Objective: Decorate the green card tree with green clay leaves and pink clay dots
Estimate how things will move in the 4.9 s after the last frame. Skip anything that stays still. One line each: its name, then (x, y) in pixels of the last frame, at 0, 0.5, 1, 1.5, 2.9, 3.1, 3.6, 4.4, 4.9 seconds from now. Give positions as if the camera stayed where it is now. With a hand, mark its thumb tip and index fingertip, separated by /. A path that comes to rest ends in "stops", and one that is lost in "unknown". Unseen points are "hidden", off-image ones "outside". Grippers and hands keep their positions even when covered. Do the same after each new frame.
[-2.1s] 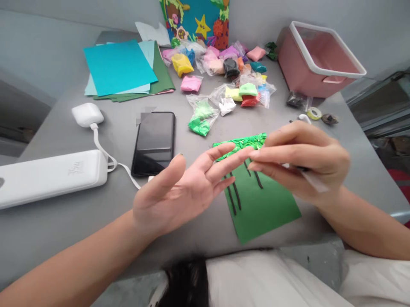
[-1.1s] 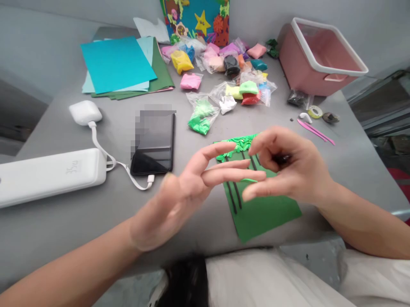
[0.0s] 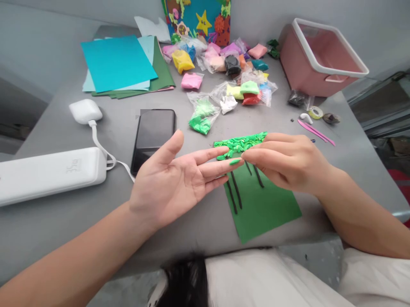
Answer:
small green clay leaf: (234, 162) (235, 165) (235, 165) (237, 167) (268, 127) (265, 136) (262, 138) (265, 136) hidden
blue craft knife: hidden hidden hidden (269, 169) (301, 118) (287, 125) (282, 130) (284, 127) (285, 127)
left hand: (186, 132)/(231, 148) (187, 131)/(233, 150) (184, 130)/(231, 152) (190, 136)/(239, 150) (217, 163)/(219, 142) (216, 161)/(217, 145) (216, 162)/(217, 150) (216, 160)/(217, 152) (213, 156)/(213, 148)
right hand: (260, 158)/(246, 166) (260, 161)/(244, 169) (254, 166)/(243, 167) (247, 167)/(241, 170) (269, 130)/(272, 130) (265, 137)/(266, 136) (262, 141)/(264, 140) (261, 139)/(273, 138) (262, 141)/(273, 138)

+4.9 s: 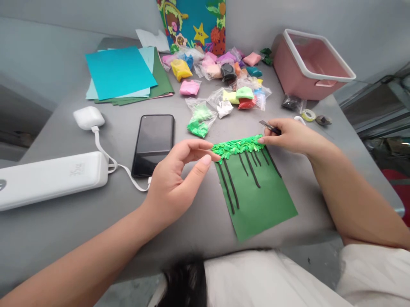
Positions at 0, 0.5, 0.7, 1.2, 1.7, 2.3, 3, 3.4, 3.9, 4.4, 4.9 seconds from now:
blue craft knife: (275, 130) (289, 124) (287, 132) (311, 138) stops
black smartphone: (154, 145) (155, 145) (154, 145) (157, 140) (147, 122) (159, 132) (153, 141) (156, 147) stops
green card with clay tree: (254, 185) (254, 185) (254, 185) (254, 185) (254, 185) (254, 185) (254, 185) (254, 185) (256, 189) (250, 194) (244, 181)
left hand: (209, 158)/(209, 150) (168, 144)/(149, 136) (160, 146)/(141, 139) (167, 140)/(147, 139) (121, 106)/(145, 112) (127, 105)/(172, 120) (133, 106)/(161, 123) (152, 120)/(137, 133) (236, 186)/(222, 150) (230, 179)/(224, 150) (231, 170)/(207, 141)
right hand: (257, 143)/(268, 140) (283, 131)/(280, 129) (283, 136)/(277, 128) (286, 121)/(280, 115) (286, 115)/(282, 114) (285, 115)/(281, 117) (281, 116)/(278, 118) (265, 131)/(261, 128) (248, 165)/(242, 138) (254, 162)/(247, 145) (259, 152)/(254, 121)

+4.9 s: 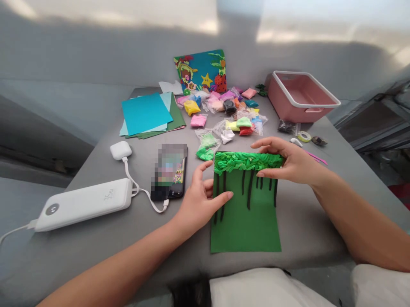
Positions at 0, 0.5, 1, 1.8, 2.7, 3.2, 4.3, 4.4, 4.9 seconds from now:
green card with clay tree: (247, 201) (238, 187) (250, 186) (247, 202) (245, 209) stops
left hand: (234, 191)/(213, 165) (223, 176)/(209, 163) (226, 188)/(217, 166) (243, 231)/(246, 204) (231, 206)/(224, 168) (231, 206)/(225, 169) (230, 204)/(223, 173) (231, 204)/(223, 173) (232, 208)/(225, 176)
right hand: (257, 175)/(251, 148) (245, 166)/(240, 151) (255, 170)/(258, 151) (256, 168)/(250, 158) (240, 183)/(226, 176) (244, 181)/(233, 179) (265, 149)/(259, 149) (263, 148)/(255, 145) (231, 147)/(215, 144)

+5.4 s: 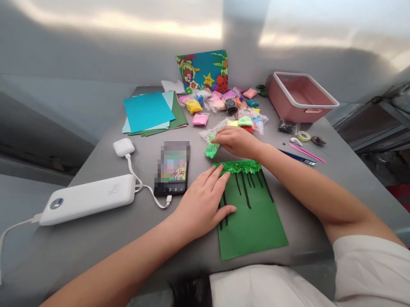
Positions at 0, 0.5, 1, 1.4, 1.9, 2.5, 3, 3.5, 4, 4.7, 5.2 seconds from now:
bag of green clay: (212, 149) (240, 147) (241, 147) (241, 147) (241, 147) (241, 147) (239, 148) (236, 145) (239, 146) (233, 148) (222, 152)
left hand: (234, 207)/(228, 175) (193, 167)/(163, 142) (188, 169)/(162, 144) (165, 147)/(148, 140) (184, 169)/(163, 148) (188, 173)/(170, 154) (136, 134)/(135, 132) (113, 123)/(123, 152) (159, 118)/(165, 116) (159, 127)/(165, 125) (226, 159)/(218, 160)
right hand: (220, 142)/(211, 144) (251, 146)/(238, 138) (254, 148)/(240, 139) (194, 174)/(179, 166) (204, 166)/(187, 165) (263, 152)/(251, 155) (248, 153)/(241, 153) (236, 144)/(234, 141) (251, 108)/(247, 110) (235, 154)/(232, 142) (216, 156)/(224, 157)

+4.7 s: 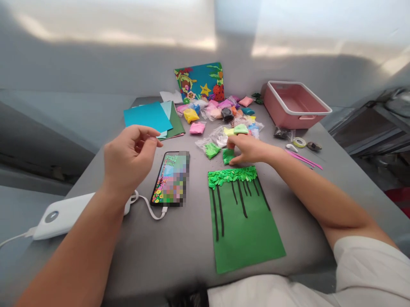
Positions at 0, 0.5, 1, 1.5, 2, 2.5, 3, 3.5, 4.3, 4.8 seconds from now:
bag of green clay: (229, 156) (215, 163) (215, 172) (234, 178) (236, 187) (227, 172) (235, 154) (231, 157) (239, 150) (239, 150)
left hand: (155, 139)/(161, 136) (219, 169)/(213, 169) (216, 176)/(210, 183) (226, 182)/(223, 201) (224, 187)/(220, 209) (218, 175)/(215, 195) (221, 188)/(222, 177) (235, 215)/(230, 183) (231, 200)/(231, 186) (227, 194)/(228, 181)
right hand: (232, 162)/(229, 150) (209, 166)/(219, 166) (214, 170)/(217, 170) (224, 171)/(239, 173) (223, 184)/(231, 184) (222, 166)/(230, 163) (235, 147)/(233, 150) (229, 158)/(231, 158) (240, 130)/(232, 123) (233, 121)/(227, 122)

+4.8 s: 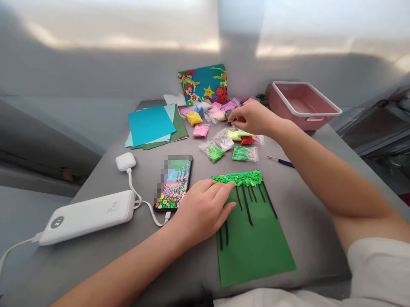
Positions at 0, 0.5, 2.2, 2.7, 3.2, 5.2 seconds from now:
left hand: (232, 201)/(233, 186) (186, 168)/(179, 151) unknown

